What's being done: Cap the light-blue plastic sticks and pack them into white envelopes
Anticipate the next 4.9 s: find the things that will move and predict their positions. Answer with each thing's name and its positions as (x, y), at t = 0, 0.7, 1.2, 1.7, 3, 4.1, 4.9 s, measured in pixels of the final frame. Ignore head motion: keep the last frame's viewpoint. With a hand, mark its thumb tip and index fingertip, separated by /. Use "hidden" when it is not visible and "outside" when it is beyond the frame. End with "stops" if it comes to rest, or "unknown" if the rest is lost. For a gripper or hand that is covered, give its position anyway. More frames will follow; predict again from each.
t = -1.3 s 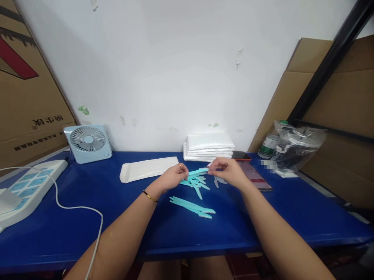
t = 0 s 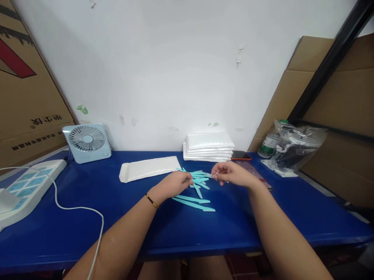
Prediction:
light-blue plastic stick: (195, 205) (195, 205) (195, 205) (195, 205) (200, 202) (197, 175) hidden
left hand: (195, 181)/(191, 187) (192, 177)/(190, 182) (194, 181)/(194, 176) (189, 193)/(188, 196) (191, 200)/(192, 202) (191, 177)/(191, 180) (191, 188)/(187, 184)
right hand: (214, 177)/(213, 177) (212, 178)/(212, 175) (210, 175)/(209, 173) (219, 180)/(221, 179) (221, 173)/(222, 173) (205, 175)/(203, 175) (202, 190)/(199, 185)

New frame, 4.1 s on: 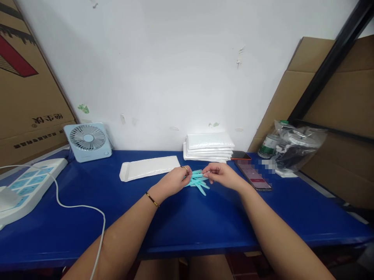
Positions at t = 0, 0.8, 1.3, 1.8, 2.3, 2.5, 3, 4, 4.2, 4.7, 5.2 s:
bunch of light-blue plastic sticks: (198, 180) (194, 184) (198, 184) (200, 183) (202, 174) (203, 170) (198, 188) (202, 180) (197, 185) (201, 190) (201, 183)
left hand: (191, 177)/(191, 180) (191, 188)/(187, 184) (185, 190)/(188, 184) (191, 188)/(191, 182) (203, 186)/(202, 170) (202, 182)/(202, 171) (192, 188)/(191, 186) (160, 172)/(168, 166) (187, 186)/(190, 165) (193, 183)/(194, 184) (172, 179)/(173, 178)
right hand: (205, 175)/(203, 175) (202, 190)/(199, 185) (204, 185)/(200, 168) (214, 165)/(206, 163) (191, 174)/(190, 173) (192, 170)/(190, 171) (205, 188)/(201, 181) (210, 183)/(207, 179) (208, 184)/(204, 180) (200, 186)/(201, 184) (207, 184)/(208, 183)

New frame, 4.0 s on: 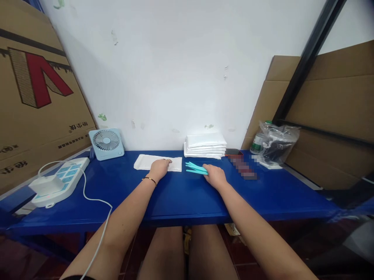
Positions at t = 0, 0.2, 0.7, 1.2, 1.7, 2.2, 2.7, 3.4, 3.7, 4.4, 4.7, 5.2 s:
white padded envelope: (157, 163) (158, 164) (158, 164) (157, 165) (172, 190) (172, 180) (172, 179) (172, 182) (172, 183) (180, 176) (178, 176) (172, 171)
bunch of light-blue plastic sticks: (198, 169) (195, 172) (197, 176) (197, 171) (204, 174) (209, 175) (205, 174) (207, 178) (202, 179) (191, 195) (187, 196) (183, 187)
left hand: (165, 166)/(171, 162) (187, 175)/(189, 159) (191, 174)/(193, 175) (175, 171)/(175, 171) (159, 177)/(167, 177) (182, 200)/(186, 168) (183, 189)/(184, 163) (192, 191)/(189, 169) (192, 191)/(190, 169) (173, 185)/(187, 172) (182, 204)/(183, 203) (178, 194)/(178, 191)
right hand: (206, 174)/(203, 171) (204, 174)/(201, 172) (198, 176)/(198, 175) (203, 174)/(204, 173) (211, 176)/(212, 174) (217, 175)/(217, 173) (213, 172)/(212, 171) (223, 158)/(216, 159) (212, 159)/(201, 160) (205, 194)/(200, 183) (192, 208)/(187, 200) (192, 199)/(185, 187)

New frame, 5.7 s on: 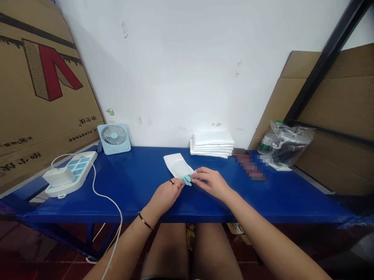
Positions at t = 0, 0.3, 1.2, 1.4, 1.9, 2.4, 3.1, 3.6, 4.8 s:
white padded envelope: (179, 167) (179, 170) (179, 171) (178, 170) (179, 172) (179, 173) (179, 174) (182, 176) (179, 175)
bunch of light-blue plastic sticks: (187, 180) (191, 187) (186, 185) (187, 186) (190, 188) (187, 190) hidden hidden hidden
left hand: (183, 186)/(182, 188) (183, 189)/(182, 192) (179, 191)/(179, 194) (182, 193)/(181, 196) (185, 195)/(184, 195) (182, 195)/(182, 198) (184, 198)/(184, 199) (181, 191)/(182, 189) (177, 189)/(177, 181)
right hand: (194, 182)/(188, 178) (194, 196)/(189, 184) (190, 191)/(188, 192) (189, 189)/(186, 190) (194, 195)/(191, 189) (189, 188)/(186, 182) (188, 190)/(185, 184) (193, 186)/(196, 190) (181, 195)/(182, 192)

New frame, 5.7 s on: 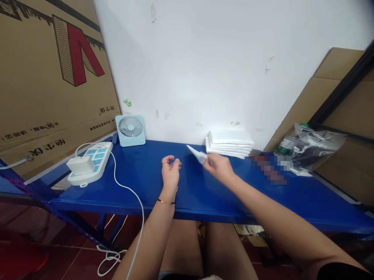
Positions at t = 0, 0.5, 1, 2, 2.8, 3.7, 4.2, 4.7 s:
white padded envelope: (198, 155) (190, 147) (185, 143) stops
white padded envelope: (230, 137) (230, 137) (228, 137) (210, 158) (210, 158) (205, 144) (197, 128) (165, 165)
bunch of light-blue plastic sticks: hidden hidden hidden hidden (243, 172) (234, 168) (223, 168) (238, 168)
left hand: (180, 161)/(176, 159) (177, 160)/(177, 158) (182, 161)/(180, 158) (202, 143)/(194, 138) (192, 141)/(190, 139) (201, 121)/(190, 117) (200, 105)/(188, 96) (203, 167)/(201, 152)

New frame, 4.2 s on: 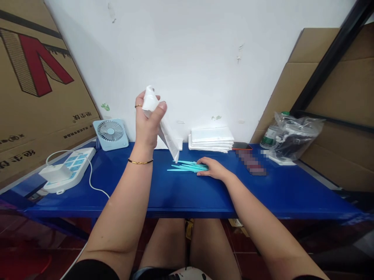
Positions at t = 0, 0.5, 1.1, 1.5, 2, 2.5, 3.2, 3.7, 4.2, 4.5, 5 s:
white padded envelope: (164, 128) (141, 167) stops
bunch of light-blue plastic sticks: (189, 166) (202, 166) stops
light-blue plastic stick: hidden hidden hidden hidden hidden hidden (214, 168) (208, 166) (205, 159) (201, 158) (197, 158)
left hand: (156, 107)/(145, 97) (179, 166)/(179, 151) (205, 171)/(201, 160) (192, 162)/(193, 164) (195, 166)/(193, 165) (192, 163)/(191, 161) (195, 159)/(195, 159) unknown
right hand: (198, 175)/(197, 166) (213, 160)/(211, 159) (209, 163)/(207, 162) (209, 163)/(209, 163) (206, 168)/(207, 166) (208, 162)/(211, 161) (217, 163)/(218, 163) (217, 165)/(218, 165) (212, 160)/(212, 160) (213, 160)/(213, 160) (219, 171)/(220, 169)

